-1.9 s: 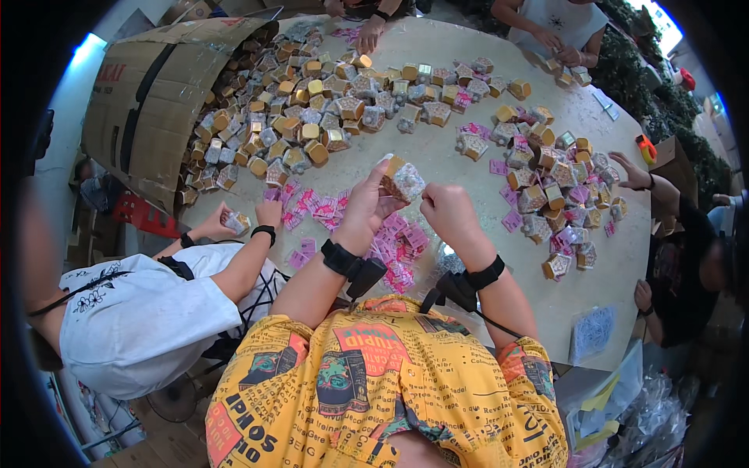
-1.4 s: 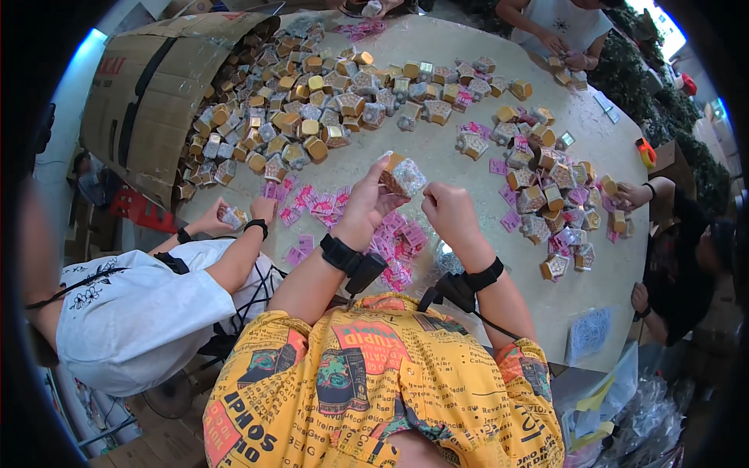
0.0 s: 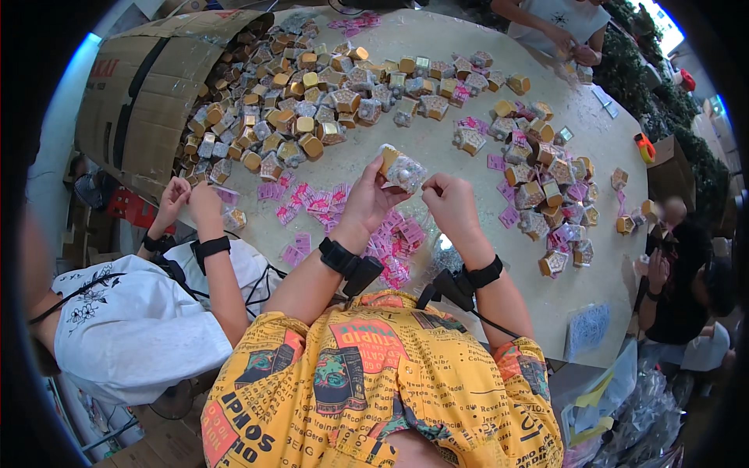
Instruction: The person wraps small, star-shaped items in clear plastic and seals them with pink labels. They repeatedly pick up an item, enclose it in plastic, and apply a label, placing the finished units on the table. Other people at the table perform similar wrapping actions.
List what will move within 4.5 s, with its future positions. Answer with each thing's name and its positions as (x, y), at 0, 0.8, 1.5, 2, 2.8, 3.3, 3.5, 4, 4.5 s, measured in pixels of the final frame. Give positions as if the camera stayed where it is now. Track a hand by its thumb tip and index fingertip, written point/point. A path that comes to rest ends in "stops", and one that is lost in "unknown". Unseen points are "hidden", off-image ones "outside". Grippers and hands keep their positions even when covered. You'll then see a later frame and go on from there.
gold and silver house-shaped ornament: (401, 170) (394, 178) (395, 179) (392, 180) (389, 185) (394, 189) stops
left hand: (378, 156)/(395, 161) (379, 156)/(396, 161) (380, 162)/(393, 162) (379, 169)/(393, 167) (378, 174)/(389, 171) (384, 175)/(392, 176) (386, 175)/(393, 179) (382, 168)/(391, 173) (381, 168)/(388, 176)

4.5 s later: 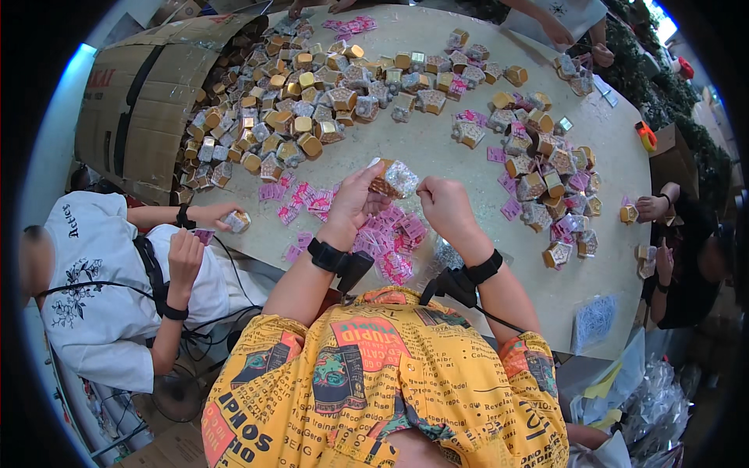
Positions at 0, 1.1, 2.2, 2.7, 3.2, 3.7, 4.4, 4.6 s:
gold and silver house-shaped ornament: (394, 179) (399, 193) (536, 215) stops
pink label tag: hidden hidden hidden hidden (409, 224) (437, 221) (453, 239) (453, 235)
left hand: (379, 163)/(387, 171) (393, 175)/(401, 180) (398, 218)/(398, 204) (405, 227)/(416, 222) (403, 233)/(409, 214) (433, 235)/(442, 210) (443, 246)/(452, 219) (446, 246)/(446, 236)
right hand: (424, 192)/(422, 190) (427, 209)/(429, 208) (534, 227)/(541, 217) (451, 271)/(451, 270) (463, 270)/(466, 269) (488, 250)/(486, 253) (462, 241)/(463, 244) (466, 239)/(466, 244)

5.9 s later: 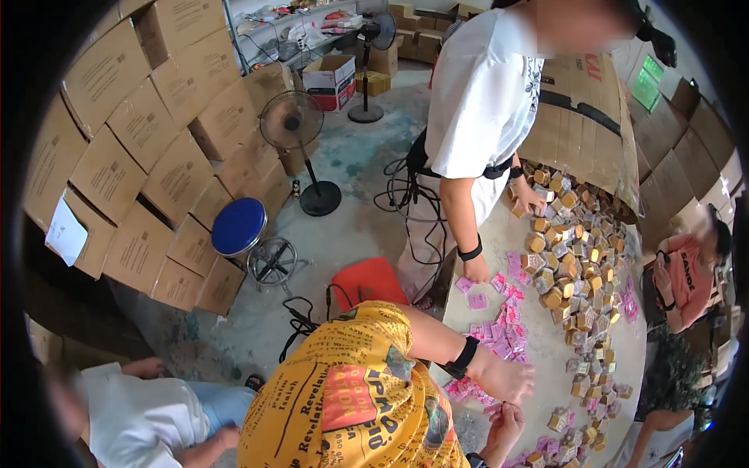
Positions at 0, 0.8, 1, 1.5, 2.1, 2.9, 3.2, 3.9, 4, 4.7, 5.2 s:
gold and silver house-shaped ornament: hidden hidden hidden hidden (562, 291) (562, 306) (571, 366) (571, 409) (572, 409) (573, 411) (567, 416)
pink label tag: (494, 411) (513, 405) (502, 399) (512, 415) hidden hidden hidden (562, 432) (563, 431) (560, 430) hidden
left hand: (506, 402)/(508, 398) (491, 396)/(493, 396) (485, 398)/(487, 398) (504, 374)/(501, 371) (549, 302)/(560, 291) (567, 297)/(566, 303) (548, 330)/(555, 334) (537, 406)/(561, 399) (538, 404)/(562, 399) (540, 403)/(562, 401) (534, 404)/(555, 405)
right hand: (507, 405)/(504, 404) (499, 408)/(499, 399) (491, 405)/(493, 400) (494, 421)/(499, 419) (465, 419)/(465, 423) (487, 421)/(484, 425) (503, 429)/(506, 430) (542, 428)/(544, 431) (544, 426)/(545, 430) (542, 426)/(543, 429) (541, 426)/(537, 427)

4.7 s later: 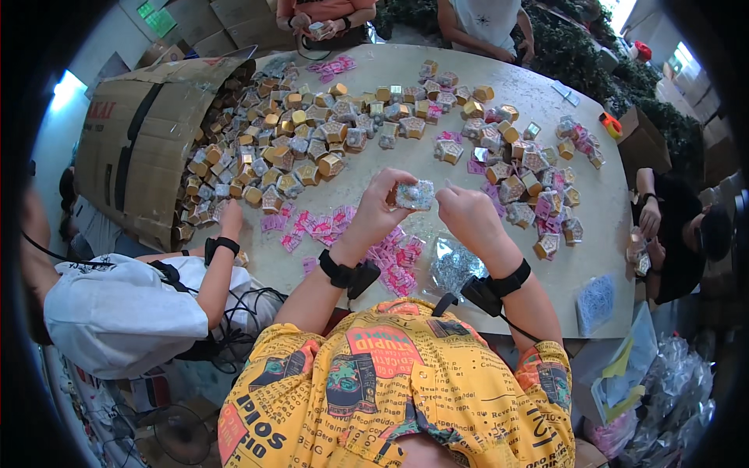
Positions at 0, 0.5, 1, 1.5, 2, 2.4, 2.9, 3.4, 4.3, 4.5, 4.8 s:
gold and silver house-shaped ornament: (413, 195) (420, 204) (422, 217) (538, 158) (460, 228) stops
gold and silver house-shaped ornament: hidden hidden hidden (325, 166) (356, 174) (383, 202) stops
pink label tag: (449, 186) hidden hidden hidden (484, 225) stops
pink label tag: hidden hidden hidden hidden hidden hidden hidden (376, 226) (424, 239) (416, 236) (416, 240)
left hand: (413, 208)/(413, 182) (415, 215)/(417, 190) (425, 233)/(427, 206) (352, 179)/(346, 166) (359, 179)/(359, 171) (358, 213)/(357, 204) (370, 228)/(376, 218) (377, 238)/(375, 218) (420, 251)/(425, 227) (413, 249)/(419, 224) (427, 245)/(430, 226)
right hand: (444, 205)/(448, 204) (443, 208)/(444, 210) (436, 218)/(441, 223) (533, 164)/(536, 155) (461, 280)/(461, 272) (464, 274)/(464, 273) (472, 261)/(472, 259) (466, 226)/(464, 226) (461, 237)/(460, 233) (451, 239)/(452, 241) (446, 233)/(446, 238)

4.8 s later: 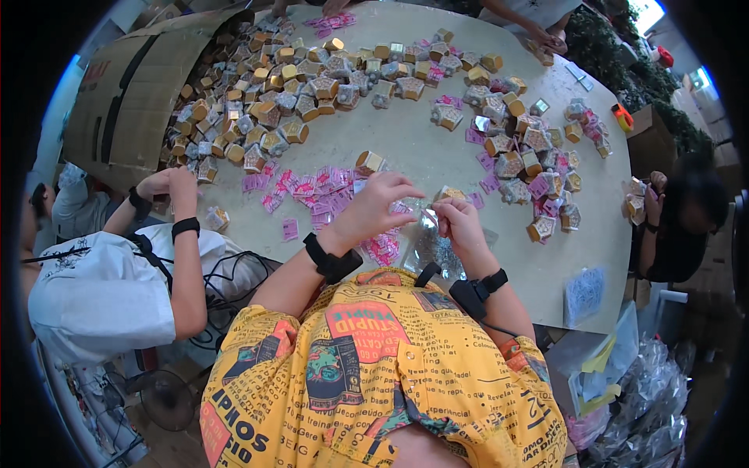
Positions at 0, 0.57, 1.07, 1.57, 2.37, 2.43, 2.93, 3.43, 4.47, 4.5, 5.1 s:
gold and silver house-shaped ornament: (371, 164) (371, 164) (371, 164) (371, 164) (373, 168) (374, 169) (432, 160) (437, 166) (440, 175) (437, 174) (429, 194)
pink label tag: (401, 211) (419, 207) (424, 215) (400, 201) hidden hidden hidden hidden hidden hidden hidden
left hand: (413, 217)/(418, 197) (417, 209)/(418, 204) (409, 219)/(415, 215) (395, 216)/(395, 218) (370, 177)/(372, 157) (371, 174)/(371, 156) (418, 170)/(421, 146) (426, 179)/(430, 154) (421, 182)/(427, 157) (419, 183)/(425, 158) (406, 202)/(417, 180)
right hand: (436, 205)/(435, 210) (432, 205)/(428, 205) (421, 224)/(418, 226) (410, 227)/(412, 221) (434, 218)/(439, 217) (438, 217)/(441, 216) (468, 187)/(469, 184) (470, 180)/(472, 177) (460, 185)/(462, 181) (458, 186)/(459, 183) (444, 198)/(443, 201)

